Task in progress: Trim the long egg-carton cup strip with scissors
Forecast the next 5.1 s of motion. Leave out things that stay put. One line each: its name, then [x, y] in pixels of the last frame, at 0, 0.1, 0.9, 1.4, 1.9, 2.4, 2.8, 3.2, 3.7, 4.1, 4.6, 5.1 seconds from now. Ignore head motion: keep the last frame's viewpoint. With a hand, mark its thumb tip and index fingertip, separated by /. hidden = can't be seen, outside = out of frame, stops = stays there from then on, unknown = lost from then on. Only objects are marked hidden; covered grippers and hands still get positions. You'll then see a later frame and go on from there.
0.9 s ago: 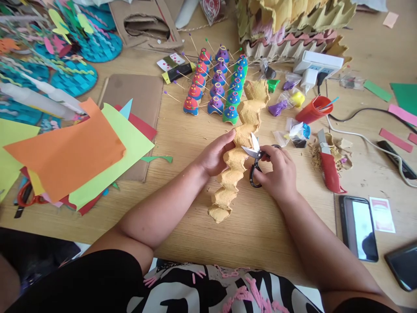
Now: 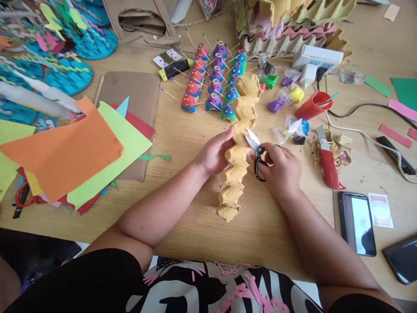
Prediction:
long yellow egg-carton strip: [238, 149] [239, 149] [235, 147] [236, 146] [237, 148] [237, 147] [237, 147] [237, 149] [234, 157] [234, 160] [233, 156] [230, 157]
left hand: [231, 122]/[248, 126] [232, 122]/[248, 127] [228, 120]/[247, 126] [229, 122]/[246, 126] [227, 122]/[247, 124] [228, 121]/[247, 123] [231, 122]/[246, 123] [226, 120]/[246, 125] [227, 121]/[244, 130] [232, 123]/[240, 128] [221, 113]/[236, 123] [212, 110]/[234, 127]
right hand: [254, 156]/[258, 148] [254, 155]/[258, 148] [253, 158]/[257, 149] [254, 155]/[258, 149] [256, 158]/[257, 150] [257, 156]/[257, 152] [255, 154]/[260, 151] [250, 158]/[258, 150] [250, 158]/[256, 151] [250, 158]/[255, 151] [250, 159]/[256, 148] [250, 159]/[248, 164]

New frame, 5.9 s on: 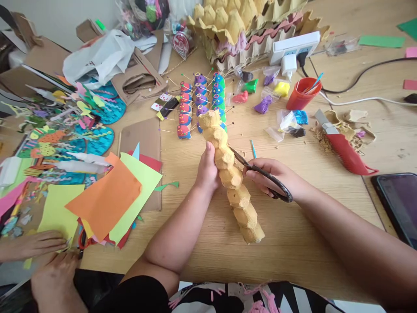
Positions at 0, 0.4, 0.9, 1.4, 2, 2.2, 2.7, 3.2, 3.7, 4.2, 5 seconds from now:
long yellow egg-carton strip: [231, 176] [231, 177] [231, 178] [232, 179] [232, 180] [233, 180] [230, 178] [222, 183] [220, 183] [226, 181] [221, 183]
black-handled scissors: [251, 169] [251, 168] [250, 170] [250, 168] [251, 169] [250, 171] [248, 171] [246, 176] [246, 175] stops
left hand: [205, 137]/[224, 144] [207, 139]/[225, 146] [207, 138]/[225, 144] [209, 139]/[224, 145] [210, 139]/[226, 146] [210, 139]/[227, 146] [203, 136]/[224, 153] [193, 135]/[222, 154] [191, 135]/[215, 157] [200, 136]/[228, 158] [195, 140]/[219, 156]
right hand: [242, 172]/[248, 177] [243, 172]/[249, 174] [239, 179]/[247, 174] [245, 169]/[246, 176] [239, 175]/[245, 177] [238, 178]/[246, 178] [237, 179]/[244, 176] [236, 184]/[242, 182] [236, 184]/[243, 181] [237, 182]/[243, 180] [239, 180]/[242, 177]

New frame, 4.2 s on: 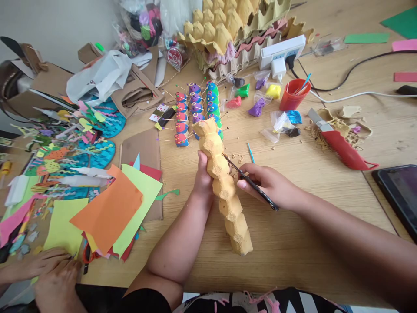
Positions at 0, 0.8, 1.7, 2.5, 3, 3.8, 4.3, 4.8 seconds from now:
long yellow egg-carton strip: [223, 186] [219, 188] [219, 189] [210, 189] [178, 189] [177, 179] [176, 175] [176, 175]
black-handled scissors: [245, 177] [245, 175] [244, 174] [246, 180] [247, 185] stops
left hand: [195, 144]/[224, 162] [192, 147]/[215, 161] [194, 145]/[215, 161] [203, 142]/[208, 160] [209, 144]/[208, 162] [219, 144]/[219, 163] [214, 147]/[220, 155] [213, 150]/[215, 159]
right hand: [234, 186]/[241, 184] [236, 184]/[240, 180] [234, 181]/[242, 180] [239, 192]/[243, 185] [241, 195]/[247, 192] [240, 200]/[247, 194] stops

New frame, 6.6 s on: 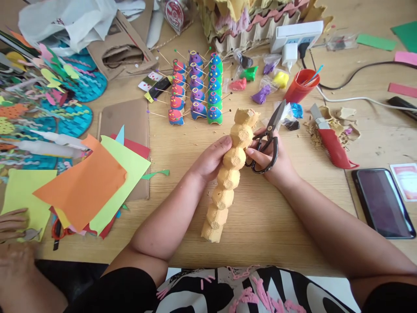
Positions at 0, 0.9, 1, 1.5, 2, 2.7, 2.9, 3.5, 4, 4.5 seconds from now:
long yellow egg-carton strip: [229, 174] [227, 171] [227, 171] [219, 173] [216, 173] [219, 176] [219, 176] [221, 175] stops
black-handled scissors: [270, 133] [265, 137] [262, 139] [254, 141] [247, 147] [245, 147] [244, 149] [245, 148] stops
left hand: [234, 137]/[238, 136] [225, 134]/[233, 135] [221, 130]/[233, 135] [216, 122]/[224, 141] [202, 124]/[227, 142] [217, 121]/[226, 145] [216, 122]/[226, 144] [214, 121]/[227, 142] stops
right hand: [246, 150]/[257, 135] [244, 153]/[254, 139] [243, 153]/[253, 141] [245, 151]/[248, 138] [243, 158]/[243, 142] [243, 158]/[241, 142] [242, 159]/[239, 143] [244, 158]/[241, 145] [244, 157]/[244, 144] [247, 154]/[244, 144]

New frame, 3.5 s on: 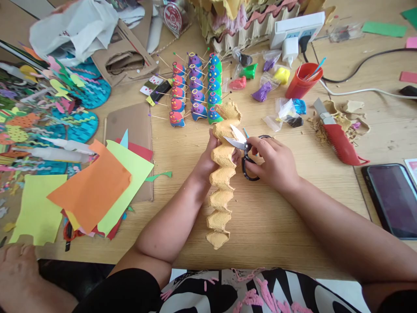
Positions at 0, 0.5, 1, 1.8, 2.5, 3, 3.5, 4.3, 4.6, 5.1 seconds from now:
long yellow egg-carton strip: [222, 175] [224, 175] [225, 175] [229, 177] [228, 176] [225, 175] [227, 177] [233, 178] stops
left hand: [214, 121]/[228, 141] [215, 122]/[228, 146] [212, 122]/[228, 145] [210, 126]/[234, 140] [209, 127]/[227, 147] [201, 123]/[224, 145] [208, 126]/[230, 143] [211, 126]/[232, 130] stops

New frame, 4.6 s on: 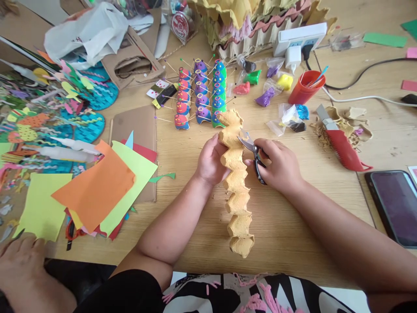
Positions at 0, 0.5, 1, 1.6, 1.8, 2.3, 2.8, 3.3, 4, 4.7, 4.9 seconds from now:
long yellow egg-carton strip: [236, 182] [236, 182] [233, 182] [231, 182] [230, 182] [233, 184] [240, 187] [240, 189] [228, 188] stops
black-handled scissors: [254, 150] [252, 148] [252, 148] [252, 149] [255, 145] [267, 146] [267, 142] [269, 143] [271, 144] [265, 150] [255, 153]
left hand: [217, 130]/[236, 136] [216, 131]/[235, 136] [215, 129]/[233, 136] [215, 130]/[233, 133] [213, 129]/[231, 134] [220, 134]/[237, 137] [231, 136]/[246, 136] [232, 137]/[246, 137] [230, 136]/[243, 140] [222, 134]/[236, 137] [219, 133]/[235, 135]
right hand: [247, 158]/[250, 147] [250, 158]/[250, 144] [251, 155]/[250, 143] [251, 155]/[249, 146] [251, 152]/[253, 142] [248, 156]/[254, 143] [250, 157]/[253, 143] [249, 156]/[255, 145] [252, 156]/[258, 143] [246, 167]/[254, 149] [245, 166]/[249, 150]

